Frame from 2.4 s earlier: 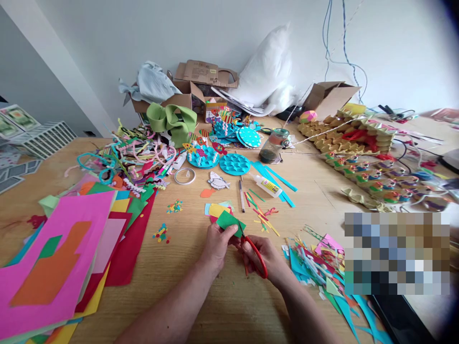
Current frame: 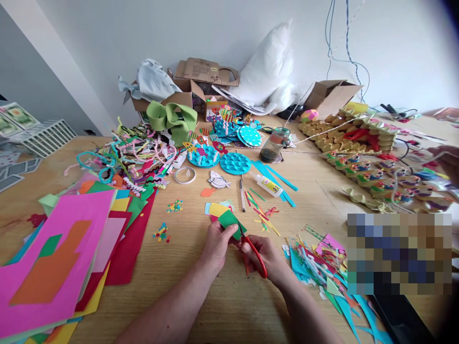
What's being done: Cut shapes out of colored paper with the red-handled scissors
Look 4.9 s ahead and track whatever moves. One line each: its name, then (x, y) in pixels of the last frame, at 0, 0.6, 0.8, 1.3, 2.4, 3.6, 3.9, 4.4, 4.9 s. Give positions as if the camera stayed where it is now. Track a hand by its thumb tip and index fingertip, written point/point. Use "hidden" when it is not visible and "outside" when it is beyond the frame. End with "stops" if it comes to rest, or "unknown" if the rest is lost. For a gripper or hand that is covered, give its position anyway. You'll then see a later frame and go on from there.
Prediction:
right hand: (237, 247)/(247, 255) (239, 245)/(246, 255) (238, 246)/(246, 255) (242, 244)/(246, 257) (245, 243)/(242, 256) stops

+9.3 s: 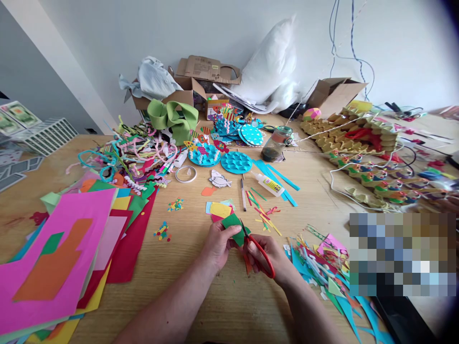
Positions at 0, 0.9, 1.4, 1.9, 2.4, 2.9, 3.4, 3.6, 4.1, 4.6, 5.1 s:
small green paper piece: (235, 227) (234, 227) (235, 227) (235, 227) (234, 226) (234, 225) (234, 222) (235, 220) stops

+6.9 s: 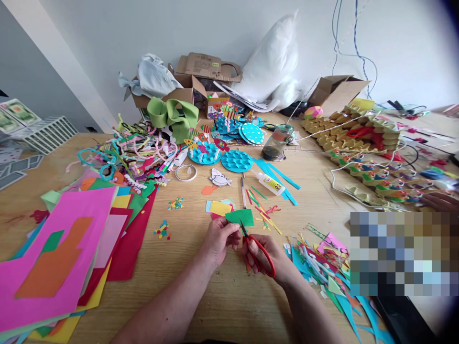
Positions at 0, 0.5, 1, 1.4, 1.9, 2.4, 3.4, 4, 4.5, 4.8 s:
small green paper piece: (240, 218) (241, 219) (241, 219) (241, 219) (242, 216) (240, 221) (238, 229) stops
left hand: (241, 225)/(238, 230) (240, 226)/(238, 230) (240, 226)/(237, 230) (237, 217)/(232, 221) (240, 225)/(234, 224) (242, 225)/(237, 225) (243, 228)/(241, 229) stops
right hand: (247, 242)/(246, 256) (245, 245)/(246, 256) (245, 245)/(247, 256) (246, 246)/(248, 258) (255, 240)/(247, 254) (258, 238)/(246, 255) (255, 239)/(246, 257) stops

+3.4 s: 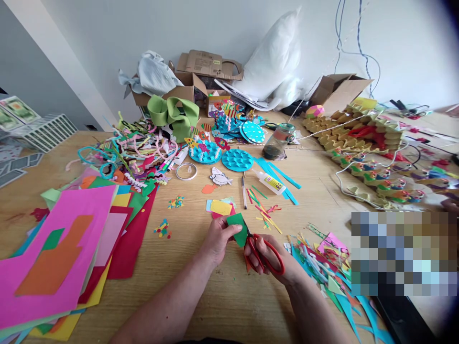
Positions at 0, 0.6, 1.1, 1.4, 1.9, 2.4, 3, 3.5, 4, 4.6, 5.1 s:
right hand: (256, 238)/(246, 256) (254, 238)/(246, 255) (253, 239)/(246, 254) (252, 239)/(247, 255) (252, 238)/(247, 255) (252, 239)/(247, 254) (248, 242)/(248, 255) (250, 245)/(247, 257) stops

